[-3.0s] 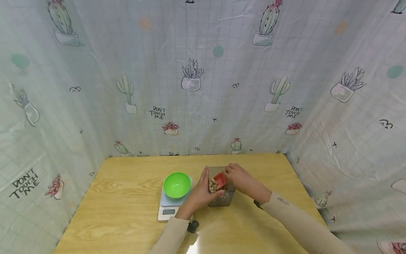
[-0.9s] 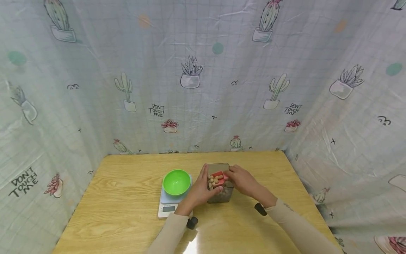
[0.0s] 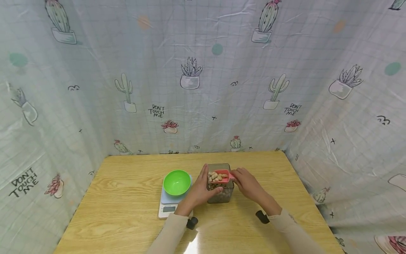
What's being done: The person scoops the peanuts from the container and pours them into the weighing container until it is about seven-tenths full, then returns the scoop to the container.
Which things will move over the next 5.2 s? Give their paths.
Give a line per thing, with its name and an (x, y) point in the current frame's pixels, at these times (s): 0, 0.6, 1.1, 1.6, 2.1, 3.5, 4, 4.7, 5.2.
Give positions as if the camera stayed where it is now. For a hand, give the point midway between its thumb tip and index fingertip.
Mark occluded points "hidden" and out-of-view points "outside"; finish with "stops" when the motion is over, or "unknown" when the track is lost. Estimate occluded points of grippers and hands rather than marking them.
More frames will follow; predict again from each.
red plastic scoop: (221, 176) (224, 174) (223, 168) (215, 165) (202, 167) (189, 177) (189, 177) (191, 175) (199, 168)
scoopful of peanuts: (216, 176) (218, 173) (218, 168) (209, 166) (197, 168) (185, 179) (178, 187) stops
left hand: (213, 176) (213, 176) (208, 173) (191, 171) (174, 177) unknown
right hand: (229, 177) (232, 176) (231, 170) (223, 166) (210, 168) (195, 175) (194, 172) (199, 174) (209, 168)

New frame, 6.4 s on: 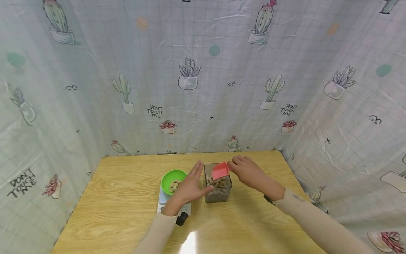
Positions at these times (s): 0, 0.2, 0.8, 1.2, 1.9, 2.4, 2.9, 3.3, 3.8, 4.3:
red plastic scoop: (220, 171) (220, 172) (221, 175) (221, 179) (216, 181) (217, 181) (218, 179) (218, 178) stops
right hand: (229, 170) (228, 169) (226, 169) (223, 173) (219, 180) (221, 179) (221, 178) (224, 176) (221, 176) (225, 176)

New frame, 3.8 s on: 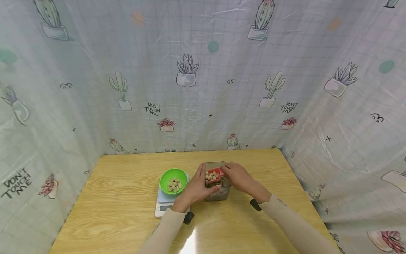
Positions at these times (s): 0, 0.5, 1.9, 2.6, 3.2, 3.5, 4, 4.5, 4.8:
red plastic scoop: (216, 175) (216, 175) (220, 166) (207, 161) (195, 167) (190, 170) (186, 173) (184, 174) (183, 176)
scoopful of peanuts: (212, 176) (213, 176) (216, 167) (203, 162) (192, 168) (187, 171) (183, 174) (181, 176) (178, 179)
left hand: (211, 175) (211, 174) (202, 169) (176, 170) (168, 179) (167, 181) unknown
right hand: (220, 175) (224, 175) (228, 167) (214, 162) (203, 166) (198, 169) (195, 173) (192, 173) (189, 173)

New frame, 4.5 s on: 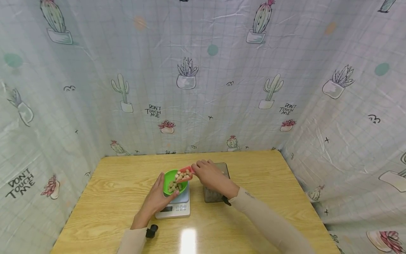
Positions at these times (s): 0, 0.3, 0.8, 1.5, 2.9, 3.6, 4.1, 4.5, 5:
red plastic scoop: (185, 175) (183, 176) (183, 175) (186, 171) (221, 166) (219, 171) (218, 174) stops
scoopful of peanuts: (182, 176) (179, 180) (171, 185) stops
right hand: (193, 174) (190, 174) (189, 170) (195, 171) (230, 167) (227, 168) (223, 169) stops

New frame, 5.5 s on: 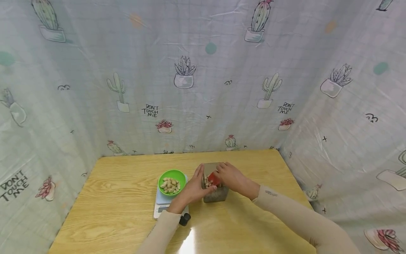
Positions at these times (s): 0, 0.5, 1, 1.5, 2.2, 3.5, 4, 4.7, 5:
red plastic scoop: (214, 179) (213, 180) (213, 178) (213, 177) (216, 176) (219, 175) (221, 170) (217, 163) (211, 162)
scoopful of peanuts: hidden hidden (209, 181) (209, 180) (211, 177) (212, 174) (216, 170) (214, 163) (208, 163)
left hand: (208, 176) (208, 176) (207, 176) (208, 176) (208, 176) (208, 176) (208, 176) (199, 171) (187, 171)
right hand: (217, 177) (216, 178) (216, 177) (219, 177) (223, 176) (228, 176) (230, 172) (225, 163) (219, 162)

